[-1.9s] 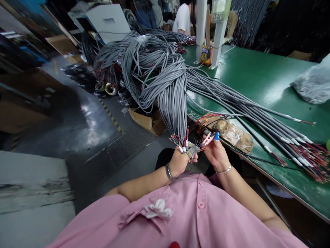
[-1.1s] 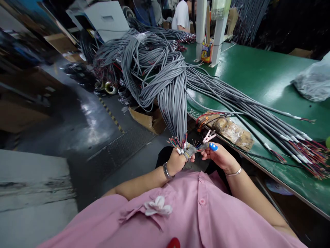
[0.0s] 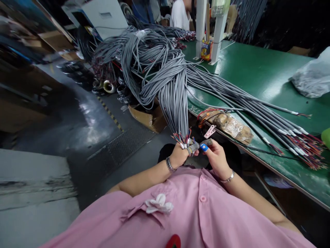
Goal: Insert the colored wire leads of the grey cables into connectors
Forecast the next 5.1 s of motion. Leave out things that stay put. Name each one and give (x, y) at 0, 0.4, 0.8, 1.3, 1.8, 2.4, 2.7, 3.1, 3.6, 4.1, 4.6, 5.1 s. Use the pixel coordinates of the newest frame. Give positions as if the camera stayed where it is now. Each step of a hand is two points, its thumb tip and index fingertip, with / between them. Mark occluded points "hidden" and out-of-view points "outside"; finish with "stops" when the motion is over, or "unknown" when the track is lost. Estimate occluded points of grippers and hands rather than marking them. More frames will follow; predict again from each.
right hand: (202, 146)/(203, 147) (200, 143)/(202, 146) (203, 145)/(204, 148) (197, 141)/(199, 144) (200, 141)/(201, 144) (200, 142)/(198, 139) (198, 140)/(200, 143) (199, 140)/(198, 141) (204, 146)/(203, 145) (214, 131)/(210, 135) (218, 126)/(210, 131) (220, 127)/(209, 132)

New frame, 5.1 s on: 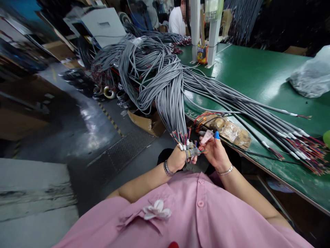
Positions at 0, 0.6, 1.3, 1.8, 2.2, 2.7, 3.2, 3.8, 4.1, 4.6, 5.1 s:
left hand: (198, 150)/(196, 156) (200, 148)/(196, 154) (196, 149)/(194, 156) (197, 147)/(195, 152) (199, 147)/(195, 153) (199, 156)/(194, 160) (201, 160)/(195, 163) (197, 152)/(194, 158) (199, 154)/(194, 159) (196, 151)/(192, 157) (196, 152)/(193, 158)
right hand: (216, 133)/(205, 138) (214, 132)/(204, 137) (215, 132)/(206, 135) (214, 134)/(205, 137) (214, 132)/(206, 135) (205, 149)/(204, 152) (201, 150)/(204, 153) (206, 153)/(202, 151) (199, 152)/(201, 154) (198, 150)/(199, 151) (197, 148)/(200, 150)

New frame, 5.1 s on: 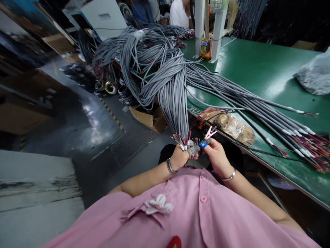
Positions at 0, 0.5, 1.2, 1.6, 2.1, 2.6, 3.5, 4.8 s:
right hand: (200, 143)/(203, 146) (221, 132)/(210, 137) (219, 129)/(212, 134) (219, 129)/(211, 134) (218, 131)/(209, 134) (216, 128)/(211, 133) (216, 132)/(212, 135) (205, 143)/(205, 145)

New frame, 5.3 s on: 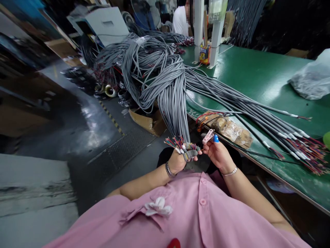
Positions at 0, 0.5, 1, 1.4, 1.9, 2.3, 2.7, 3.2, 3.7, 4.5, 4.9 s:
bundle of grey cables with colored wire leads: (173, 110) (174, 110) (174, 112) (172, 116) (165, 119) (163, 120) (165, 117) (168, 115) stops
single grey cable with colored wire leads: hidden hidden hidden hidden hidden (198, 166) (199, 159) (193, 158) (188, 157) (195, 140) (189, 142)
left hand: (197, 152)/(199, 152) (200, 149)/(201, 149) (198, 155)/(199, 148) (196, 155)/(197, 146) (199, 171)/(199, 155) (191, 175)/(195, 157) (175, 164)/(182, 156) (188, 172)/(192, 156) (175, 155)/(181, 155) (167, 143)/(174, 144) (195, 155)/(196, 149)
right hand: (214, 137)/(207, 140) (215, 132)/(207, 136) (219, 139)/(210, 142) (209, 153)/(205, 154) (189, 172)/(187, 163) (198, 171)/(196, 165) (218, 159)/(218, 157) (192, 172)/(191, 163) (186, 165)/(183, 161) (204, 158)/(200, 153) (192, 161)/(191, 162)

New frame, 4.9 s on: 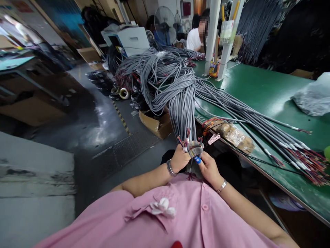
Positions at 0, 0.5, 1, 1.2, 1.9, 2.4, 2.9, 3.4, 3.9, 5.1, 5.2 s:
left hand: (202, 151)/(202, 147) (199, 153)/(196, 158) (202, 157)/(198, 161) (200, 152)/(199, 158) (202, 152)/(201, 158) (203, 152)/(201, 158) (200, 150)/(201, 156) (200, 149)/(200, 156) stops
right hand: (197, 159)/(195, 161) (205, 155)/(201, 151) (203, 151)/(204, 153) (204, 152)/(204, 153) (205, 149)/(205, 152) (204, 148)/(205, 151) (204, 148)/(205, 150) (205, 149)/(204, 150) (205, 151)/(205, 151) (206, 151)/(205, 151) (207, 149)/(205, 147)

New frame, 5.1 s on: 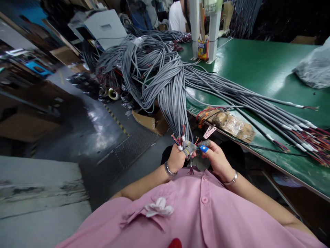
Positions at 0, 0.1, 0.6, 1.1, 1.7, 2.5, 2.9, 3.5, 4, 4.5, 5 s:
left hand: (195, 146)/(194, 153) (195, 146)/(194, 153) (195, 150)/(194, 156) (198, 152)/(196, 157) (196, 151)/(194, 158) (197, 149)/(194, 157) (199, 147)/(198, 152) (206, 144)/(203, 150) (203, 146)/(201, 153) (204, 144)/(201, 150) (202, 146)/(200, 152)
right hand: (202, 147)/(201, 147) (203, 145)/(201, 143) (202, 144)/(201, 147) (204, 145)/(201, 147) (203, 146)/(203, 141) (209, 140)/(208, 142) (217, 128)/(207, 133) (215, 126)/(208, 130) (216, 128)/(208, 131) (217, 128)/(208, 130) (220, 127)/(209, 132)

